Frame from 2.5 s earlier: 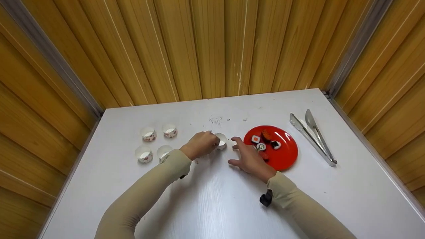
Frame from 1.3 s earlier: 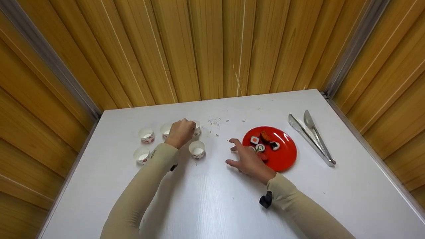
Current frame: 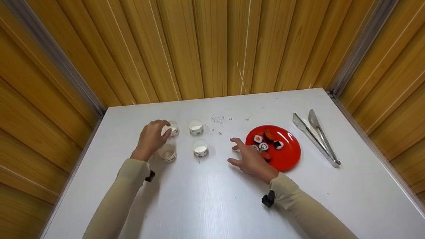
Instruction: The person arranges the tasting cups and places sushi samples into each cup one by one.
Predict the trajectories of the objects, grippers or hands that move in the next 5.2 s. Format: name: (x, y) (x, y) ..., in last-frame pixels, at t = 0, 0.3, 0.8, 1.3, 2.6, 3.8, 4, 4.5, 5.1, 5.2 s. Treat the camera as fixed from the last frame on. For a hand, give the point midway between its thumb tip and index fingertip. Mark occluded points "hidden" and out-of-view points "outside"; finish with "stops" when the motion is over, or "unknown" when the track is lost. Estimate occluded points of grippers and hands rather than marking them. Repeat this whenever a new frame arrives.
left hand: (174, 130) (162, 132) (153, 144) (149, 151) (147, 156) (147, 153) stops
right hand: (232, 152) (232, 152) (232, 152) (233, 153) (233, 152) (237, 148) (241, 145) (261, 130) (285, 125) (289, 126)

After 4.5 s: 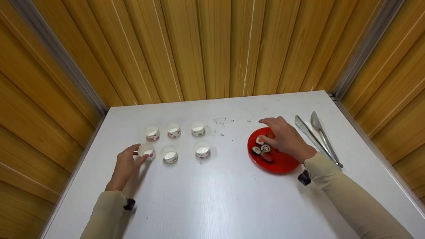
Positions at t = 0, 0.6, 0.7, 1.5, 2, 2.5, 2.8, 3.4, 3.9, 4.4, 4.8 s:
metal tongs: (320, 139) (320, 139) (320, 139) (320, 139) (319, 138) (320, 139) (320, 138) (327, 129) (325, 127) (319, 132) (315, 137)
right hand: (263, 132) (288, 127) (292, 128) (313, 130) (315, 132) (316, 132) (317, 132) (328, 128) (327, 132) (325, 139) (320, 143)

